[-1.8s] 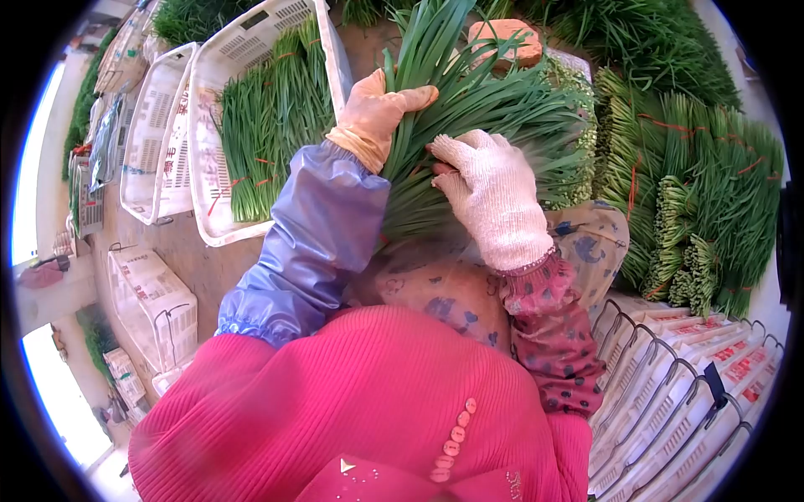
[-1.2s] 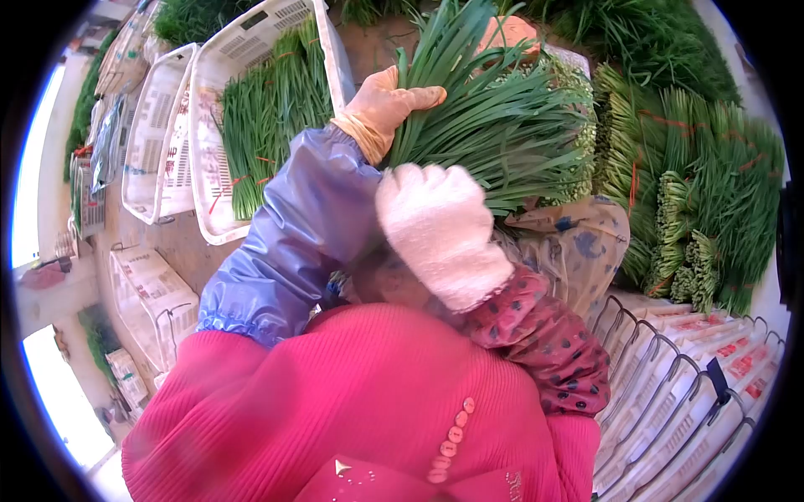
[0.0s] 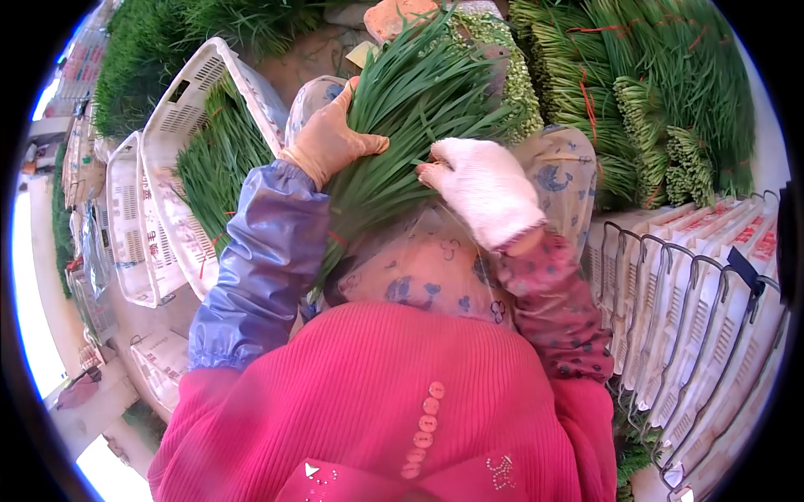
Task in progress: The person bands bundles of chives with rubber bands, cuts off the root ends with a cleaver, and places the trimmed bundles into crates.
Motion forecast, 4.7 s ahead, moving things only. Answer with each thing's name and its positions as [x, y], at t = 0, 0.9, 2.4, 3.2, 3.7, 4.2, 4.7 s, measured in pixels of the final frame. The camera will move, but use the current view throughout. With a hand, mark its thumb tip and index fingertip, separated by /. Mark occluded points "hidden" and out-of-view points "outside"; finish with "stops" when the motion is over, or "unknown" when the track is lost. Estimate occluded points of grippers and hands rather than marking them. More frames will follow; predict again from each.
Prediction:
banded bundle of chives: [392, 144] [379, 146] [385, 136] [320, 100] [284, 76] [322, 95] [338, 89]
left hand: [384, 141]/[357, 78] [376, 137]/[357, 105] [367, 131]/[363, 102] [279, 105]/[270, 86] [254, 92]/[247, 64] [279, 88]/[281, 61] [294, 92]/[294, 58]
right hand: [427, 171]/[437, 165] [392, 215]/[385, 215] [337, 244]/[335, 234] [358, 160]/[351, 142] [362, 144]/[344, 91] [423, 142]/[416, 87] [518, 107]/[540, 73]

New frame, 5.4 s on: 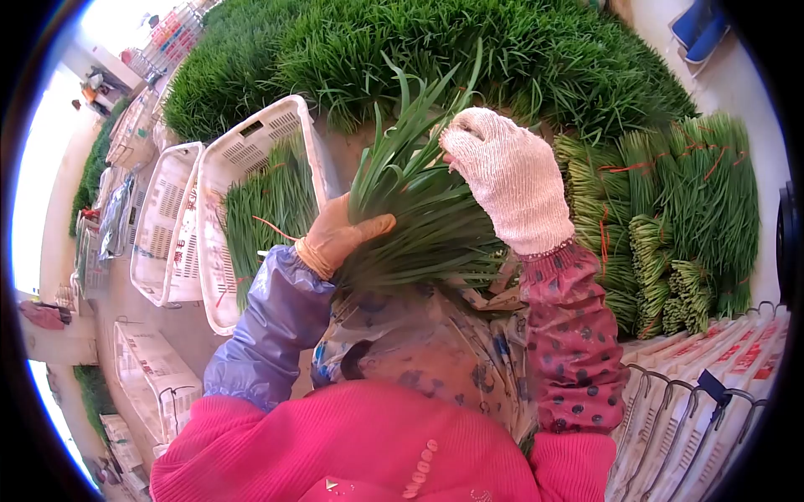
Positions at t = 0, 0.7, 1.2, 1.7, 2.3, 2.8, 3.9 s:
banded bundle of chives: [404, 223] [407, 222] [405, 228] [414, 229] [444, 278] [426, 265] [409, 267]
left hand: [390, 222]/[396, 191] [393, 222]/[396, 206] [403, 228]/[405, 200] [430, 296]/[479, 260] [455, 245]/[455, 211] [429, 217]/[425, 203] [406, 201]/[410, 188]
right hand: [460, 158]/[451, 136] [470, 142]/[471, 135] [425, 191]/[426, 171] [492, 222]/[485, 205] [531, 221]/[508, 213] [579, 251]/[580, 241] [409, 332]/[423, 283]

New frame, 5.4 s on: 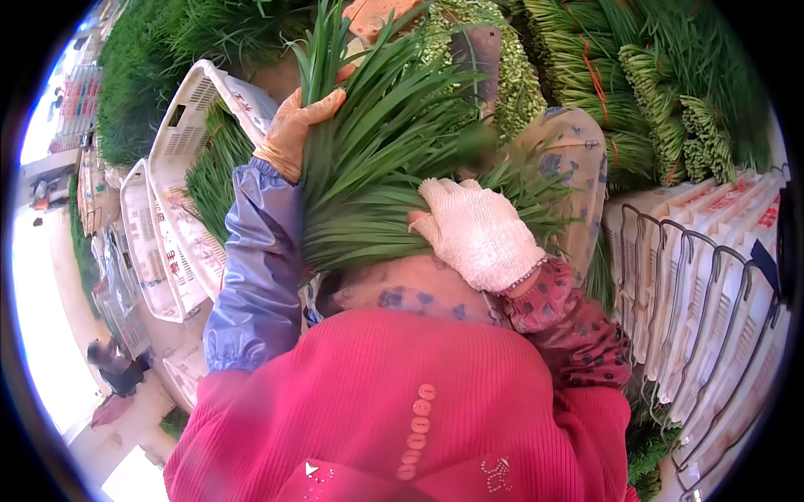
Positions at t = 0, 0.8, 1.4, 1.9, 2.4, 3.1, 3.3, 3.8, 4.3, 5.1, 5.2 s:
banded bundle of chives: [367, 176] [368, 170] [372, 173] [374, 173] [385, 184] [335, 154] [330, 157] [347, 160] [347, 202] [310, 205] [303, 192]
left hand: [339, 91]/[352, 70] [339, 93]/[350, 74] [347, 95]/[356, 78] [348, 89]/[359, 80] [328, 213]/[288, 90] [265, 218]/[285, 141] [271, 218]/[297, 150] [304, 247]/[300, 175] [328, 219]/[355, 178] [323, 261]/[301, 220] [319, 266]/[283, 198]
right hand: [420, 221]/[440, 203] [425, 155]/[431, 150] [432, 145]/[445, 121] [427, 141]/[431, 132] [450, 174]/[443, 166] [508, 100]/[512, 93] [428, 93]/[416, 31] [382, 200]/[358, 177] [556, 191]/[564, 154] [389, 225]/[359, 161] [393, 224]/[370, 163]

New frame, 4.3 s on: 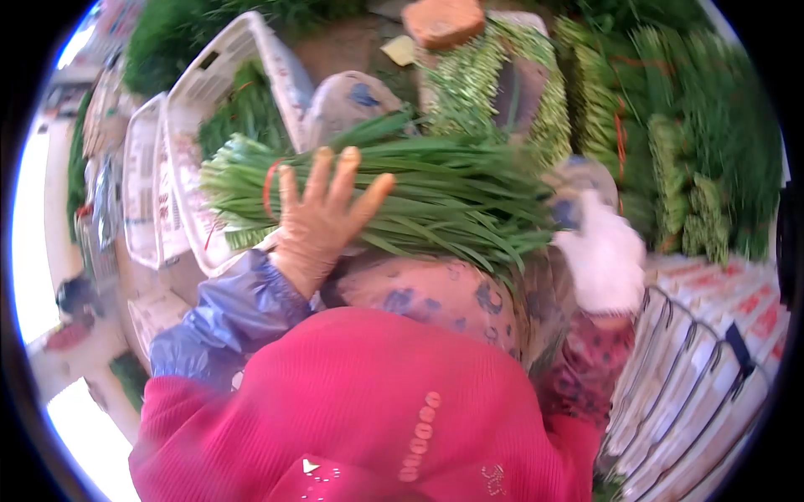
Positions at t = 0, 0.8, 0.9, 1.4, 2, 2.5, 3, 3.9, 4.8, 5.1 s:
banded bundle of chives: [371, 195] [329, 187] [328, 173] [315, 111] [309, 125] [308, 129] [330, 113] [367, 113] [379, 116] [351, 119]
left hand: [346, 205]/[385, 173] [329, 246]/[313, 199] [327, 250]/[304, 173] [294, 138]/[315, 63] [297, 183]/[325, 39] [298, 184]/[328, 50] [346, 125]/[341, 74] [393, 145]/[365, 62] [394, 138]/[370, 74] [370, 137]/[349, 72]
right hand: [567, 237]/[583, 204] [404, 228]/[390, 158] [408, 228]/[401, 163] [431, 195]/[441, 118] [308, 35]/outside [318, 77]/[333, 49] [340, 36]/outside [394, 21]/outside unknown

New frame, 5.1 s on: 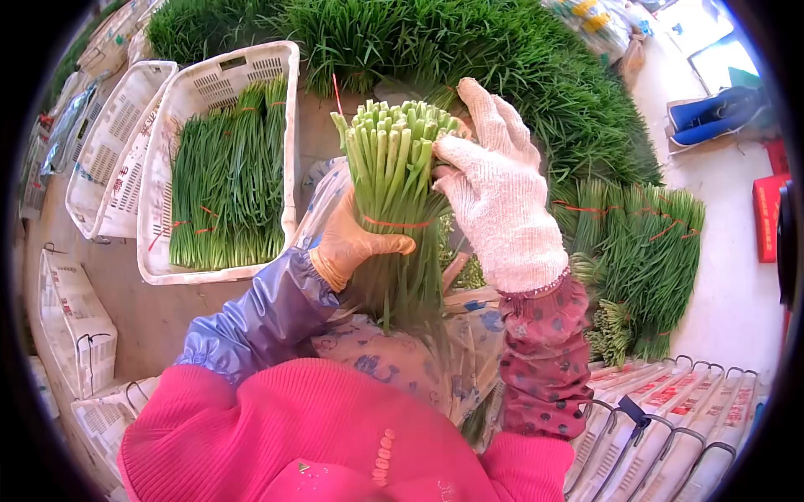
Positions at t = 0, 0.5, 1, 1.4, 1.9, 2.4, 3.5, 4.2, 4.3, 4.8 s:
banded bundle of chives: [397, 220] [407, 233] [420, 237] [414, 251] [434, 256] [426, 231] [416, 225] [462, 253] [460, 259] [485, 240]
left hand: [411, 241]/[404, 182] [421, 270]/[413, 189] [425, 281]/[425, 187] [417, 295]/[427, 207] [412, 314]/[438, 211] [431, 268]/[422, 188] [422, 259]/[410, 190] [358, 149]/[307, 47] [406, 229]/[367, 19] [499, 292]/[526, 208]
right hand: [449, 173]/[446, 149] [468, 206]/[450, 173] [478, 213]/[470, 186] [459, 242]/[439, 213] [490, 239]/[494, 227] [471, 229]/[471, 197] [478, 246]/[486, 242] [472, 286]/[536, 222] [471, 290]/[529, 231] [503, 255]/[552, 204]

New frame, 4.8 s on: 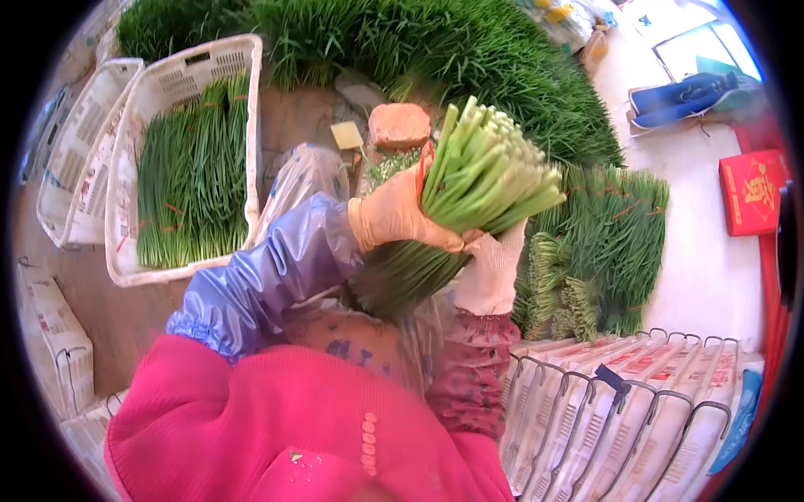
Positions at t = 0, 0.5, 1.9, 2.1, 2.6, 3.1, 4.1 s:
banded bundle of chives: [446, 213] [475, 104] [431, 177] [437, 175] [411, 173] [400, 172] [387, 169]
cleaver: hidden hidden [452, 203] [449, 202] [446, 206] [484, 207] [473, 216]
left hand: [463, 260]/[485, 180] [505, 134]/[522, 33] [450, 163]/[457, 130] [443, 198]/[481, 160] [422, 215]/[458, 155] [420, 218]/[450, 170] [422, 220]/[441, 185]
right hand: [465, 225]/[511, 178] [599, 205]/[593, 188] [415, 243]/[434, 243] [413, 242]/[433, 240] [418, 238]/[428, 236] [458, 251]/[473, 243] [453, 258]/[463, 259]

